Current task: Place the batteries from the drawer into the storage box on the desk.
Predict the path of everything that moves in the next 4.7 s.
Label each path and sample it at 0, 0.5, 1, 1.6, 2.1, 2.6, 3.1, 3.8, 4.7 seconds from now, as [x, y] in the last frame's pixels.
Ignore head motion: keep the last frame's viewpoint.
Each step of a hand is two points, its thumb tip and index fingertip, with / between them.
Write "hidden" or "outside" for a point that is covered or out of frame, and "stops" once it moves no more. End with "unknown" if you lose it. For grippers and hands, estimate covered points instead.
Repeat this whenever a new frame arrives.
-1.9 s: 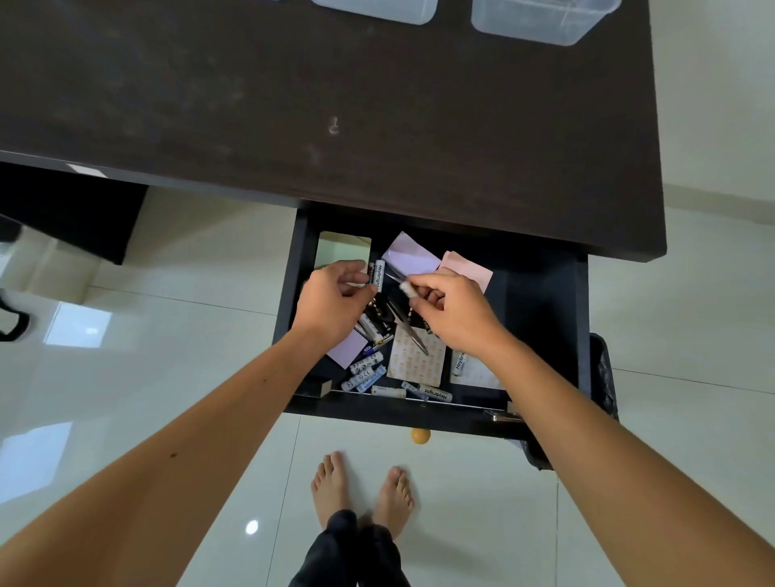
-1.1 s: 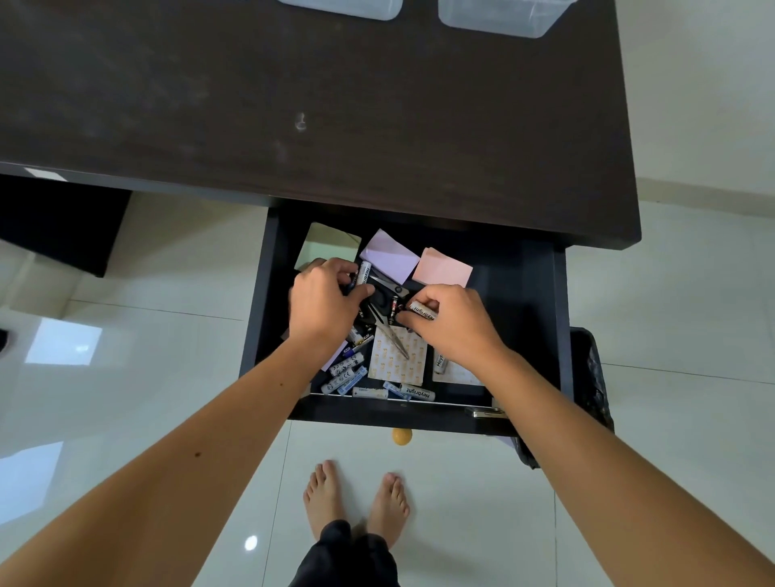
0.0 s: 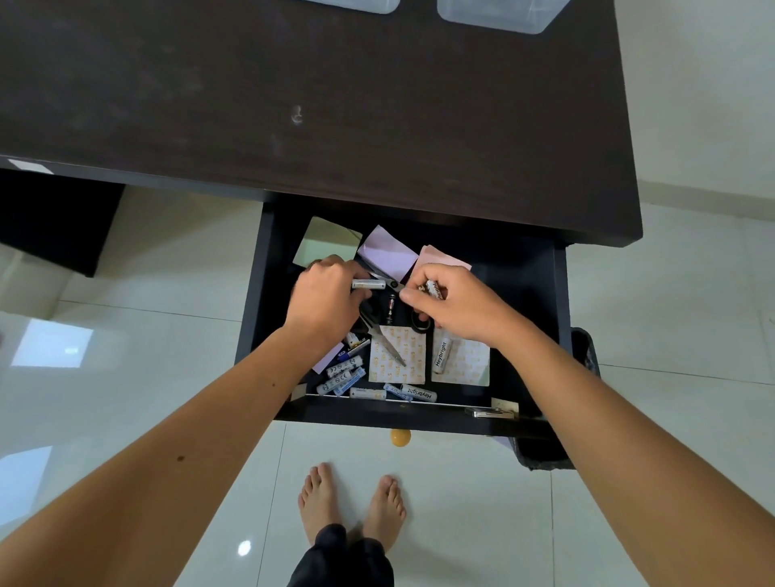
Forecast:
bunch of batteries: [367, 284] [367, 288] [363, 282] [356, 265] [359, 270] [346, 290] [347, 288] [337, 293] [344, 320]
bunch of batteries: [432, 290] [417, 293] [415, 292] [449, 303] [471, 310] [457, 308] [463, 298] [467, 340] [456, 327]
left hand: [365, 286]/[363, 271] [366, 292]/[363, 281] [360, 286]/[360, 275] [356, 276]/[374, 267] [352, 286]/[381, 272] [356, 264]/[368, 284] [370, 308]/[377, 284] [347, 302]/[358, 301] [350, 345]/[357, 318]
right hand: [407, 291]/[406, 298] [396, 307]/[384, 294] [397, 305]/[398, 303] [432, 275]/[424, 295] [443, 286]/[445, 298] [437, 313]/[432, 304] [435, 312]/[441, 306] [444, 364]/[427, 346] [428, 343]/[429, 332]

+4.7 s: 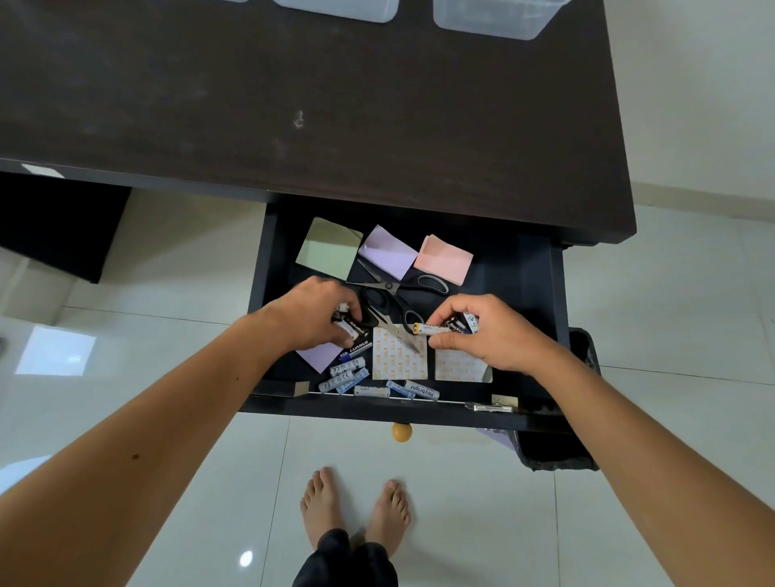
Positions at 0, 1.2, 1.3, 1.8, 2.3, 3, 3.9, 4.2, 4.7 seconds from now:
bunch of batteries: [345, 320] [360, 315] [360, 312] [357, 297] [345, 281] [331, 283] [335, 292] [330, 300] [321, 291]
bunch of batteries: [455, 324] [447, 335] [443, 336] [437, 324] [386, 343] [385, 343] [421, 289] [389, 272] [391, 270]
left hand: [351, 344]/[358, 317] [370, 320]/[372, 310] [369, 314]/[383, 297] [366, 287]/[364, 294] [356, 260]/[362, 276] [348, 262]/[359, 272] [352, 277]/[358, 284] [343, 275]/[350, 281] [348, 285]/[344, 278]
right hand: [428, 340]/[429, 329] [419, 314]/[421, 329] [415, 323]/[423, 330] [405, 327]/[403, 328] [360, 362]/[359, 344] [361, 356]/[365, 350] [382, 284]/[387, 290] [364, 276]/[352, 260] [369, 274]/[371, 267]

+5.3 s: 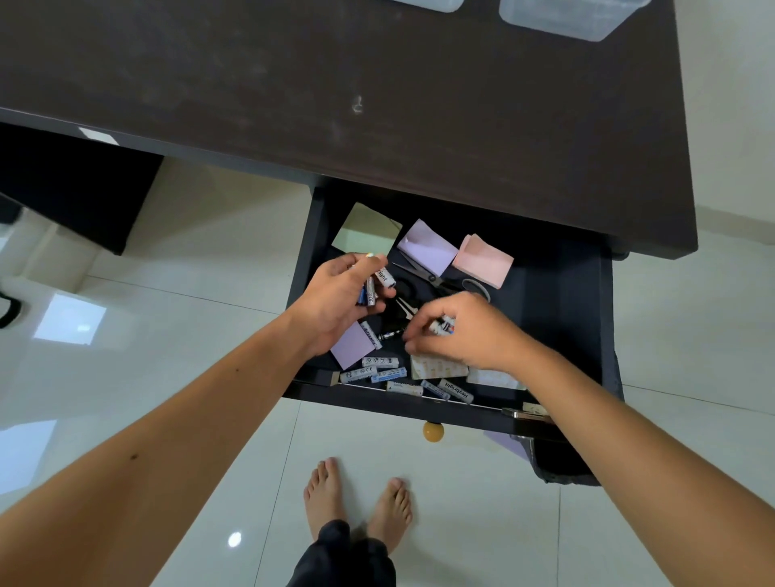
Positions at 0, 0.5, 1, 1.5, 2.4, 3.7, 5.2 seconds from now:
bunch of batteries: [373, 284] [365, 301] [371, 302] [371, 304] [381, 349] [390, 359] [385, 351]
bunch of batteries: [442, 326] [413, 317] hidden hidden [486, 365] [476, 374] [466, 375]
left hand: [385, 257]/[385, 267] [381, 286]/[377, 283] [388, 304]/[390, 298] [405, 315]/[396, 305] [390, 384]/[399, 353] [401, 381]/[410, 371] [406, 361]/[413, 357]
right hand: [405, 346]/[406, 335] [391, 327]/[386, 308] [414, 321]/[403, 307] [411, 328]/[401, 320] [454, 382]/[466, 380] [455, 388]/[448, 377] [436, 396]/[436, 390]

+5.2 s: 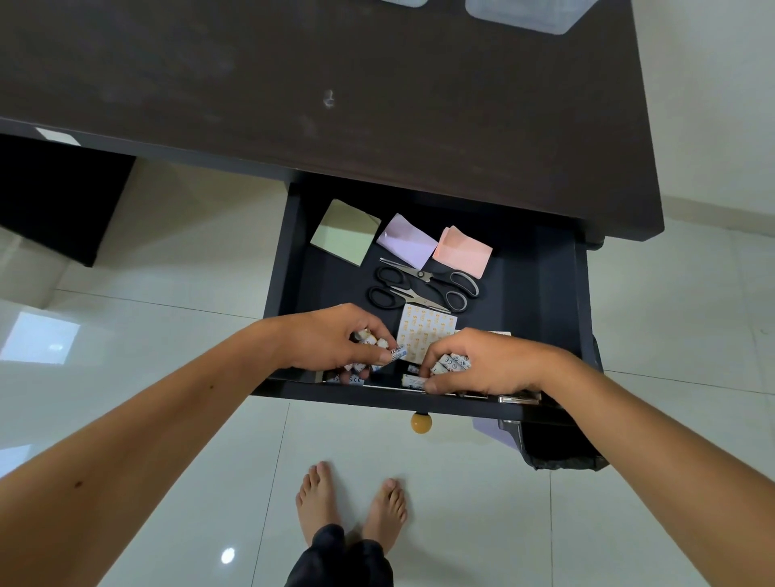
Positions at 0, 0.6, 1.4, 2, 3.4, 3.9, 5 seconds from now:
bunch of batteries: [369, 345] [360, 327] [338, 313] [270, 312] [262, 310] [269, 316] outside
bunch of batteries: [451, 364] [472, 330] [434, 360] [403, 329] [385, 359] [383, 347] outside
left hand: [390, 354]/[397, 350] [405, 335]/[400, 338] [369, 332]/[373, 322] [310, 324]/[308, 320] [295, 317]/[299, 311] [300, 324]/[300, 316] outside
right hand: [422, 387]/[422, 382] [448, 332]/[433, 326] [419, 383]/[411, 377] [390, 341]/[375, 344] [352, 377]/[351, 375] [358, 366]/[357, 359] outside

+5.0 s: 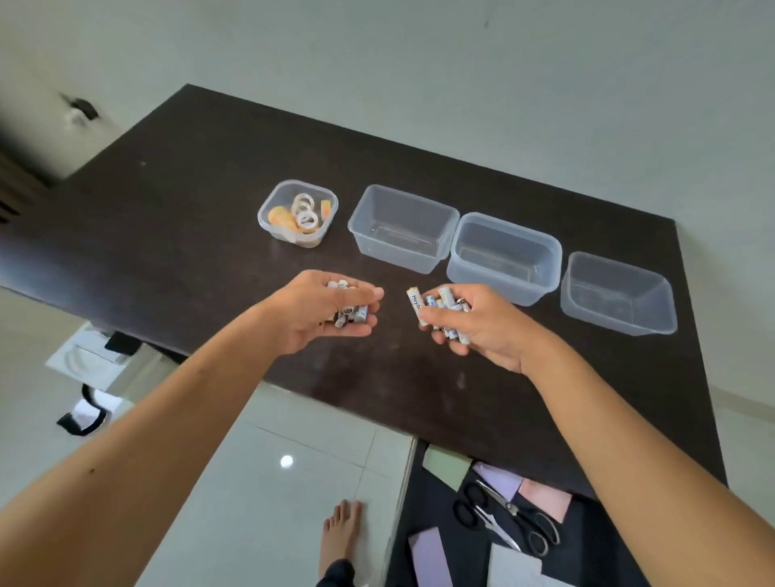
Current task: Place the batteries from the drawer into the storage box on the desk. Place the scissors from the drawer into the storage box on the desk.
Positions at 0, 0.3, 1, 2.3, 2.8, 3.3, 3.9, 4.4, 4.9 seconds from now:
bunch of batteries: [349, 307] [370, 222] [385, 235] stops
bunch of batteries: [443, 313] [444, 236] [403, 241] stops
small black scissors: [487, 519] [487, 519] [487, 519] [487, 519] [487, 519] [488, 517] [485, 522] [509, 540] [486, 399]
black and grey scissors: [512, 510] [512, 510] [512, 510] [512, 510] [512, 510] [507, 503] [518, 522] [559, 538] [580, 437]
left hand: [380, 294]/[378, 298] [390, 208]/[386, 210] [394, 191]/[388, 206] [509, 524]/[500, 498] [474, 528]/[484, 491] [470, 533]/[478, 477] [474, 547]/[477, 504] [489, 549]/[492, 512] [457, 410]/[460, 377]
right hand: [423, 312]/[421, 312] [424, 222]/[428, 226] [421, 214]/[420, 211] [575, 535]/[566, 522] [533, 542]/[541, 512] [536, 550]/[544, 518] [550, 550]/[554, 523] [617, 573]/[618, 539] [651, 472]/[650, 440]

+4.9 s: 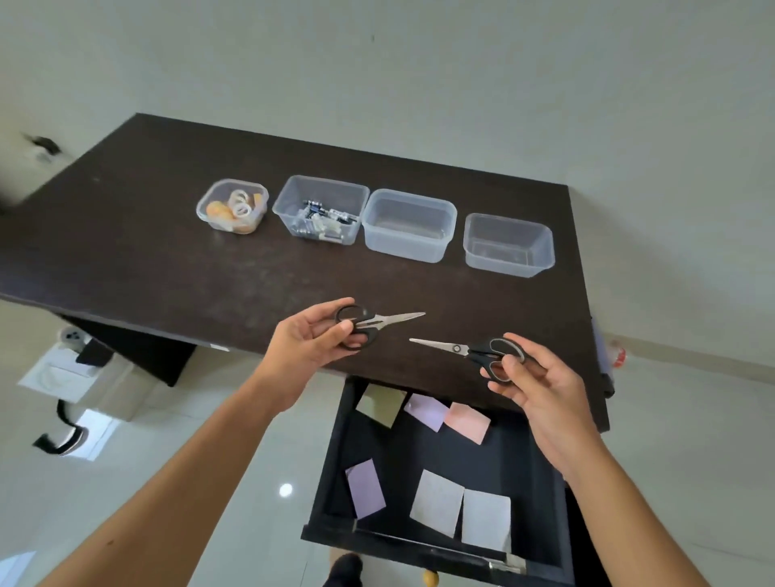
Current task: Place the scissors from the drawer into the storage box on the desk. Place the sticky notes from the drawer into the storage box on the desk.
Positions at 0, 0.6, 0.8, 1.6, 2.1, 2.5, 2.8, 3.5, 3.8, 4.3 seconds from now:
small black scissors: [375, 322] [404, 200] [408, 208] [390, 226] [390, 226] hidden hidden hidden hidden hidden
black and grey scissors: [463, 350] [430, 267] [427, 262] [405, 219] [415, 231] [415, 231] [415, 231] hidden hidden hidden
left hand: [347, 329]/[352, 306] [384, 197]/[389, 187] [388, 203]/[395, 193] [355, 190]/[361, 189] [361, 194]/[367, 192] [360, 249]/[365, 244] [391, 362]/[397, 351] [422, 480]/[422, 455] [420, 489]/[423, 462] [423, 510]/[430, 478]
right hand: [507, 361]/[504, 336] [465, 269]/[464, 249] [459, 261]/[460, 242] [427, 210]/[432, 199] [445, 211]/[444, 203] [460, 275]/[462, 268] [492, 393]/[491, 381] [480, 507]/[479, 478] [482, 517]/[479, 481] [485, 521]/[479, 498]

